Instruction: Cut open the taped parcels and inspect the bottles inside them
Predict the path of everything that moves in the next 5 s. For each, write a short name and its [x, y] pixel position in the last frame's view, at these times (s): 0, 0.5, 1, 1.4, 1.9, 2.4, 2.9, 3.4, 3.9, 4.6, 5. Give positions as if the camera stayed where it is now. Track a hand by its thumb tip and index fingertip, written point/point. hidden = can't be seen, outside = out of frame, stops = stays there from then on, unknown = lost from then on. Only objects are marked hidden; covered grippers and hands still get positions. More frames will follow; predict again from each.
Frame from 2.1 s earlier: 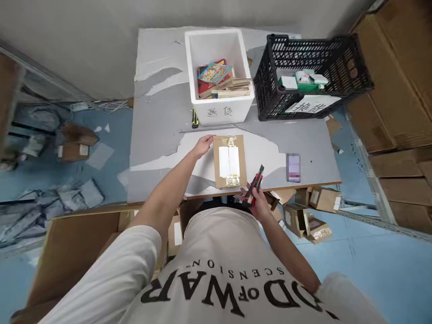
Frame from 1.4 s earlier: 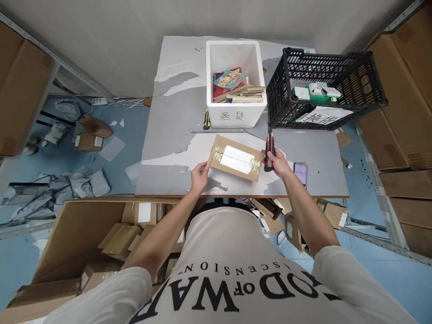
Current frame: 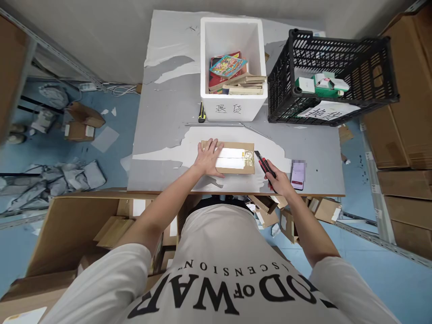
red and black utility knife: [266, 168] [264, 168] [263, 167] [263, 176] [264, 182] [270, 166] [262, 163] [261, 179] stops
left hand: [224, 177]/[224, 144] [224, 177]/[223, 144] [223, 177]/[223, 145] [223, 177]/[223, 145] [224, 177]/[223, 145] [227, 174]/[226, 153] [226, 187]/[226, 170] [226, 190]/[226, 170] [219, 185]/[217, 161] [201, 170]/[211, 153] [224, 168]/[221, 168]
right hand: [266, 174]/[268, 160] [265, 174]/[266, 159] [268, 176]/[264, 162] [268, 184]/[264, 169] [272, 189]/[271, 175] [269, 175]/[271, 164] [257, 162]/[264, 148] [240, 147]/[237, 144] [238, 146]/[235, 138] [244, 183]/[235, 178] [235, 163]/[235, 165]

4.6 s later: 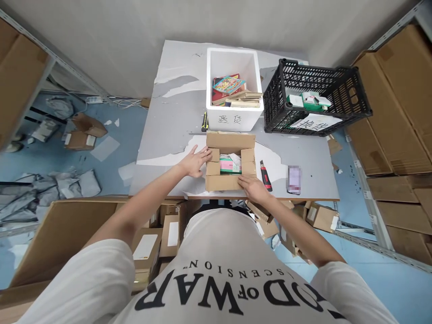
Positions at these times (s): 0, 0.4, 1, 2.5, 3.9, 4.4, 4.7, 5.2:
brown cardboard parcel with white label: [230, 162] [230, 161] [229, 164] hidden [221, 138] stops
green and white product box: [230, 163] [230, 163] [230, 163] [230, 162] [257, 163] [242, 171] [242, 175] [243, 178]
left hand: [204, 172]/[214, 157] [225, 172]/[222, 171] [218, 182]/[210, 157] unknown
right hand: [245, 185]/[236, 180] [236, 166]/[235, 169] [249, 174]/[255, 159] [216, 172]/[214, 162] [260, 170]/[264, 163] [241, 177]/[245, 173] [245, 183]/[247, 177] [245, 183]/[241, 174]

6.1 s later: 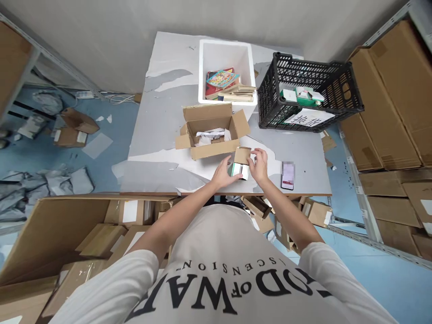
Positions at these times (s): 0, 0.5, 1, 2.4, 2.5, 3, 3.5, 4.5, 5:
green and white product box: [240, 167] [247, 172] [234, 175] [230, 172] [230, 170] [225, 179] [225, 170] [227, 173] [227, 173]
light blue bottle with silver cap: hidden hidden hidden [239, 165] [239, 163] [237, 156] [249, 141] [242, 146] [244, 146]
left hand: [240, 176]/[233, 157] [240, 179]/[243, 173] [237, 181]/[232, 173] [238, 179]/[230, 165] [238, 178]/[228, 165] [228, 178]/[218, 164] [227, 178]/[207, 159] [221, 165]/[232, 161] [241, 181]/[227, 163]
right hand: [249, 161]/[248, 154] [249, 177]/[242, 177] [244, 177]/[243, 175] [239, 172]/[242, 164] [239, 170]/[242, 161] [247, 150]/[248, 140] [259, 132]/[266, 123] [269, 121]/[261, 117] [258, 122]/[261, 119]

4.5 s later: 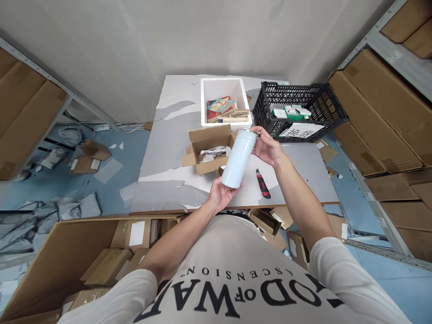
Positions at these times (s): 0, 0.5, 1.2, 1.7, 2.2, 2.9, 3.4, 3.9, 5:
green and white product box: [222, 171] [222, 171] [222, 171] [222, 171] [222, 171] [222, 171] [222, 171] [225, 183] [221, 180]
light blue bottle with silver cap: [240, 158] [242, 159] [247, 161] [246, 160] [247, 158] [243, 163] [250, 150] [252, 161] [234, 182]
left hand: [223, 177]/[233, 173] [243, 189]/[229, 175] [233, 185]/[239, 179] [234, 184]/[232, 179] [242, 187]/[230, 175] [225, 179]/[243, 183] [228, 192]/[216, 181] [230, 180]/[227, 167] [227, 168]/[227, 173]
right hand: [259, 136]/[253, 133] [251, 137]/[254, 134] [259, 139]/[255, 134] [265, 138]/[255, 134] [258, 139]/[255, 133] [258, 146]/[254, 136] [263, 148]/[269, 132] [268, 162]/[277, 149] [236, 189]/[233, 181]

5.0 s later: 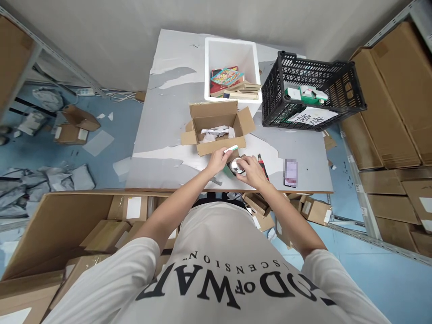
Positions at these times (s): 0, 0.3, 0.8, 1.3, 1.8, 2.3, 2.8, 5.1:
green and white product box: [232, 165] [233, 165] [237, 167] [242, 166] [239, 164] [237, 163] [238, 163] [342, 96]
left hand: [232, 151]/[231, 156] [232, 150]/[231, 155] [233, 150]/[232, 155] [232, 167]/[230, 159] [234, 166]/[231, 159] [231, 159]/[231, 151] [229, 164]/[230, 152] [204, 155]/[201, 147]
right hand: [239, 173]/[237, 165] [239, 174]/[235, 165] [244, 171]/[243, 159] [247, 168]/[245, 161] [243, 154]/[240, 153] [242, 165]/[234, 160] [241, 173]/[236, 166] unknown

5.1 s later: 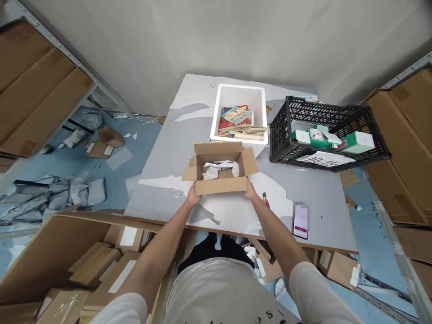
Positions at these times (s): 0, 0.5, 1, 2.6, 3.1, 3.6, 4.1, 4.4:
brown cardboard parcel with white label: [220, 169] [227, 203] [230, 201] [228, 207] stops
red and black utility knife: [265, 201] [265, 201] [265, 201] [265, 201] [267, 209] [253, 189] [222, 210] [246, 211]
left hand: [203, 191]/[202, 181] [205, 206]/[204, 200] [205, 204]/[207, 200] [210, 210]/[206, 209] [220, 230]/[226, 222] [220, 231]/[226, 221] [221, 227]/[227, 220] [220, 226]/[226, 221]

